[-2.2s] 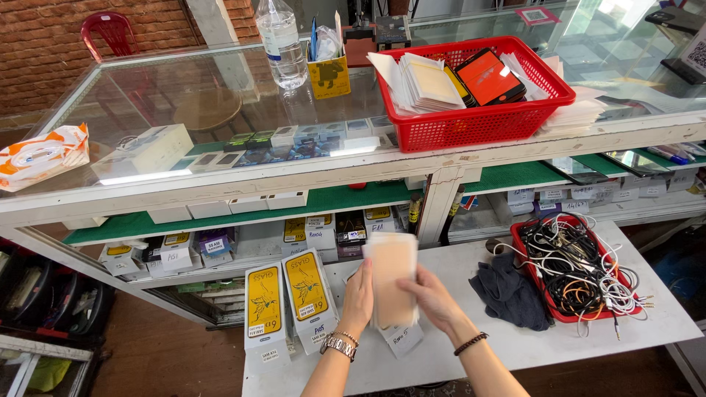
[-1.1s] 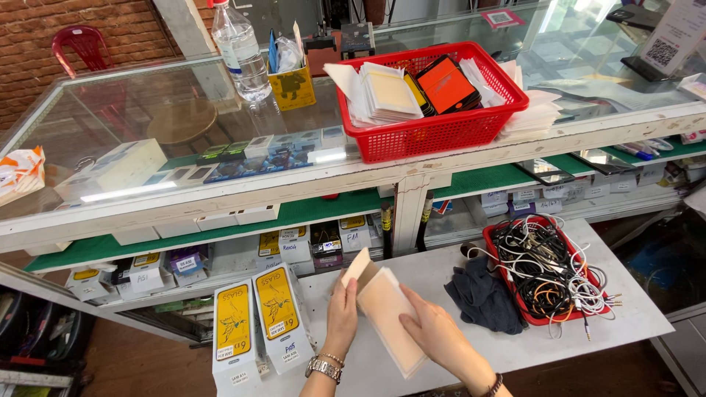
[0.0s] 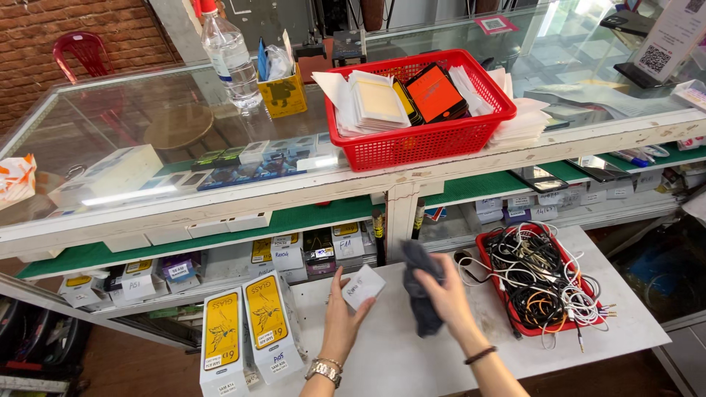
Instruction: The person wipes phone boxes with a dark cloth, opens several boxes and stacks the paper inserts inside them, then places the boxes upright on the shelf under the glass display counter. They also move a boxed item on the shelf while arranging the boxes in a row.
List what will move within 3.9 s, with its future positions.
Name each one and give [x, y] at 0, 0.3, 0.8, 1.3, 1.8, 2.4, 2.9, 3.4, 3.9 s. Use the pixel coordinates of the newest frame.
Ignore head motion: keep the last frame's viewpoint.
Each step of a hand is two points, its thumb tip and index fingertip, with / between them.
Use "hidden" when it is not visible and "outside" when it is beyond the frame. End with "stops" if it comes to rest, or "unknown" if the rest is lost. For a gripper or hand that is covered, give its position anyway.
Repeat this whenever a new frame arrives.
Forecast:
yellow and white box labelled Reno 5: [362, 290] [356, 306] [357, 292] [367, 285] [349, 275] [344, 292] [330, 293] [245, 293] [244, 266]
dark cloth: [421, 287] [357, 288] [372, 288] [396, 295] [398, 270] [369, 267] [388, 287] [390, 298] [390, 298]
left hand: [372, 302]/[343, 273] [381, 314]/[363, 288] [348, 284]/[336, 280] [364, 289]/[361, 264] [357, 293]/[330, 268] [353, 304]/[329, 284] [311, 296]/[299, 299] [233, 294]/[232, 304] [245, 276]/[244, 265]
right hand: [417, 272]/[422, 259] [360, 290]/[364, 272] [372, 282]/[383, 272] [390, 273]/[384, 270] [384, 272]/[394, 254] [360, 258]/[367, 254] [383, 295]/[395, 273] [262, 284]/[274, 275] [268, 263]/[275, 266]

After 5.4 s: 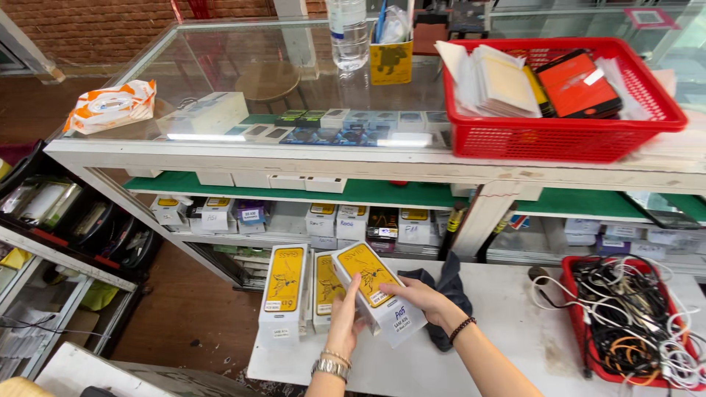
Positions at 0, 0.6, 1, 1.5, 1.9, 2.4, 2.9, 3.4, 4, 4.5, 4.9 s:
yellow and white box labelled A05: [375, 289] [385, 285] [407, 278] [423, 263] [399, 262] [412, 286] [395, 272] [390, 277] [398, 296] [394, 290] [390, 291]
dark cloth: [443, 296] [411, 273] [431, 278] [461, 274] [402, 255] [453, 264] [430, 230] [442, 248] [436, 287] [396, 257] [399, 266]
left hand: [357, 278]/[351, 276] [375, 271]/[365, 276] [398, 254]/[401, 262] [406, 264]/[372, 266] [426, 296]/[406, 251] [401, 289]/[380, 266] [367, 268]/[379, 263] [350, 265]/[360, 267] [410, 295]/[384, 252] [404, 309]/[360, 253] [408, 312]/[367, 252]
right hand: [385, 284]/[382, 286] [409, 292]/[421, 270] [427, 249]/[411, 251] [443, 256]/[448, 248] [412, 246]/[414, 237] [451, 235]/[448, 240] [422, 237]/[432, 226] [436, 228]/[423, 227] [448, 257]/[432, 262] [399, 265]/[404, 244] [397, 260]/[404, 248]

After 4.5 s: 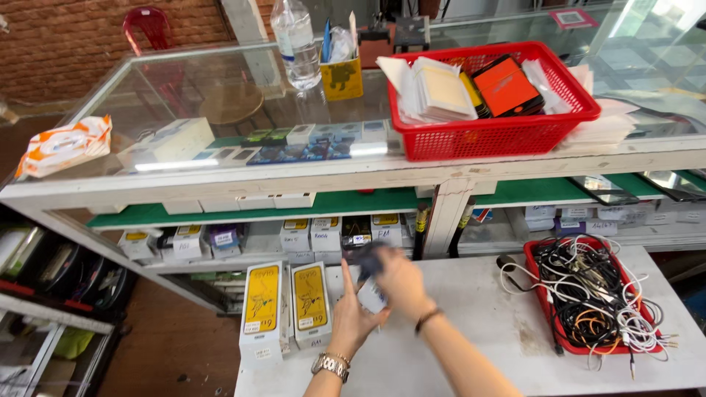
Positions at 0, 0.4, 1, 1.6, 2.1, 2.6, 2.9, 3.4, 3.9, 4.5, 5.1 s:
yellow and white box labelled A05: [373, 296] [367, 295] [384, 280] [378, 299] [370, 254] [330, 247] [307, 263] [370, 308] [357, 326] stops
dark cloth: [367, 262] [371, 270] [463, 285] stops
stack of beige inserts in white sleeves: hidden hidden hidden hidden hidden [387, 301] [407, 301] [410, 301] [405, 301] [425, 327] hidden
left hand: [386, 313]/[337, 264] [390, 315]/[342, 262] [388, 291]/[360, 253] [343, 270]/[350, 269] [377, 259]/[319, 233] [321, 238]/[280, 231] [289, 248]/[277, 248] [370, 295]/[327, 271] [399, 309]/[385, 303] [398, 293]/[389, 278] [387, 276]/[404, 275]
right hand: [376, 270]/[379, 249] [374, 266]/[380, 253] [403, 307]/[381, 337] [387, 266]/[386, 258] [412, 267]/[370, 259] [393, 286]/[382, 279] [424, 301]/[420, 299] [426, 312]/[447, 307] [417, 311]/[424, 290] [419, 293]/[420, 271] [411, 275]/[419, 254]

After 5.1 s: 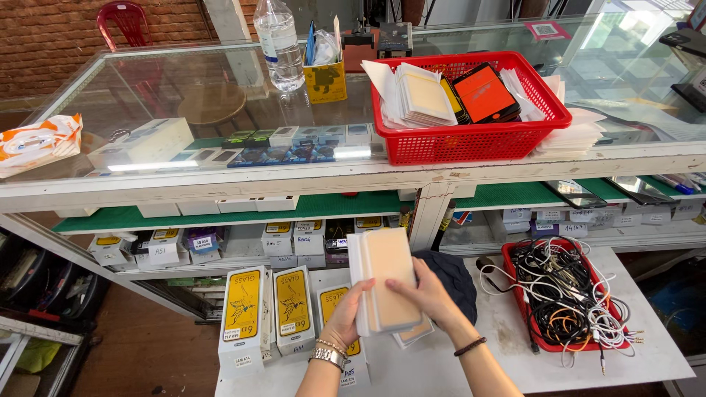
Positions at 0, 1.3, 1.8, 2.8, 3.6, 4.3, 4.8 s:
yellow and white box labelled A05: [340, 325] [340, 325] [340, 325] [340, 325] [342, 336] [343, 291] [340, 286]
stack of beige paper inserts: [385, 279] [391, 260] [384, 258] [405, 283] [384, 279] [397, 289] [381, 328]
left hand: [370, 279]/[387, 277] [334, 264]/[347, 262] [327, 258]/[347, 257] [398, 289]/[395, 276] [340, 273]/[343, 273] [347, 280]/[346, 284] [348, 287]/[340, 283]
right hand: [394, 278]/[402, 257] [439, 256]/[435, 246] [421, 256]/[415, 247] [418, 290]/[415, 275] [392, 274]/[388, 260] [405, 289]/[413, 264] [377, 328]/[375, 293]

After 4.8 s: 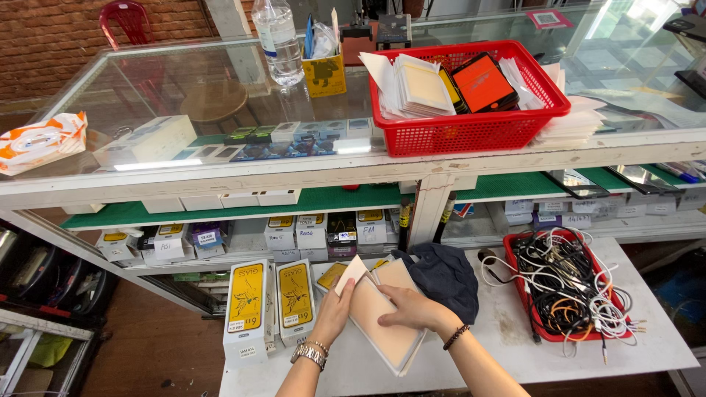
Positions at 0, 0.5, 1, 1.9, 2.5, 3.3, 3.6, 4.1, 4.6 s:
yellow and white box labelled A05: [342, 278] [345, 284] [342, 297] [340, 310] stops
stack of beige paper inserts: [384, 320] [365, 305] hidden hidden hidden hidden hidden hidden hidden
stack of beige paper inserts with yellow tabs: [395, 276] [395, 276] [395, 276] [391, 259] [376, 275] [335, 280] [331, 278] [329, 271] [332, 266]
left hand: [350, 280]/[343, 276] [349, 287]/[341, 279] [352, 373]/[362, 323] [381, 290]/[370, 277] [367, 272]/[383, 269] [349, 271]/[352, 265] [346, 268]/[349, 261] [325, 258]/[348, 257] [335, 260]/[348, 259]
right hand: [379, 320]/[378, 286] [372, 300]/[380, 283] [416, 288]/[416, 282] [397, 296]/[403, 273] [377, 273]/[388, 249] [390, 265]/[387, 255] [391, 264]/[389, 254] [396, 263]/[393, 255] [411, 258]/[403, 251]

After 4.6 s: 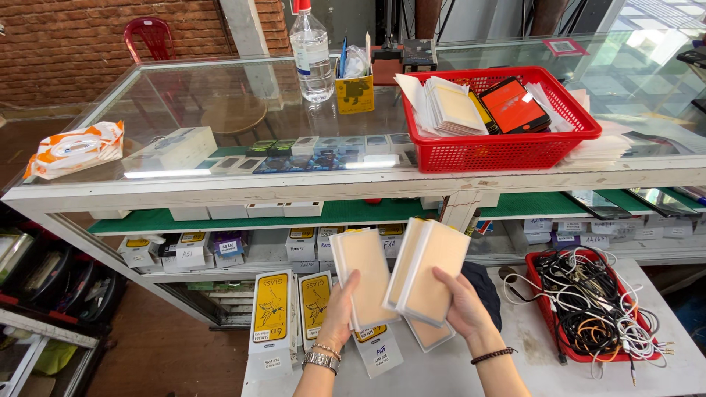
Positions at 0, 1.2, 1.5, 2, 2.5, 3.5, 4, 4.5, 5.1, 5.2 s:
yellow and white box labelled A05: [373, 336] [373, 336] [373, 336] [367, 318] [370, 298] [373, 295] [363, 307] [358, 310] stops
stack of beige paper inserts with yellow tabs: [399, 273] [421, 292] [414, 299] [412, 304] [435, 300] [386, 315] hidden hidden hidden hidden
stack of beige inserts in white sleeves: [430, 331] [430, 331] [430, 331] [430, 331] [430, 331] [430, 331] [430, 331] [438, 293] [444, 287] [438, 283]
left hand: [356, 273]/[367, 273] [424, 301]/[408, 275] [409, 277]/[400, 264] [350, 333]/[365, 302] [370, 317]/[375, 304] [365, 302]/[364, 299] [393, 352]/[381, 336] [413, 308]/[401, 311] [414, 311]/[403, 280] [416, 308]/[404, 281]
right hand: [432, 273]/[423, 266] [431, 300]/[439, 275] [427, 288]/[424, 267] [419, 297]/[417, 282] [440, 296]/[438, 288] [389, 335]/[391, 318] [431, 307]/[430, 299] [414, 314]/[432, 290] [413, 317]/[419, 291] [413, 311]/[419, 292]

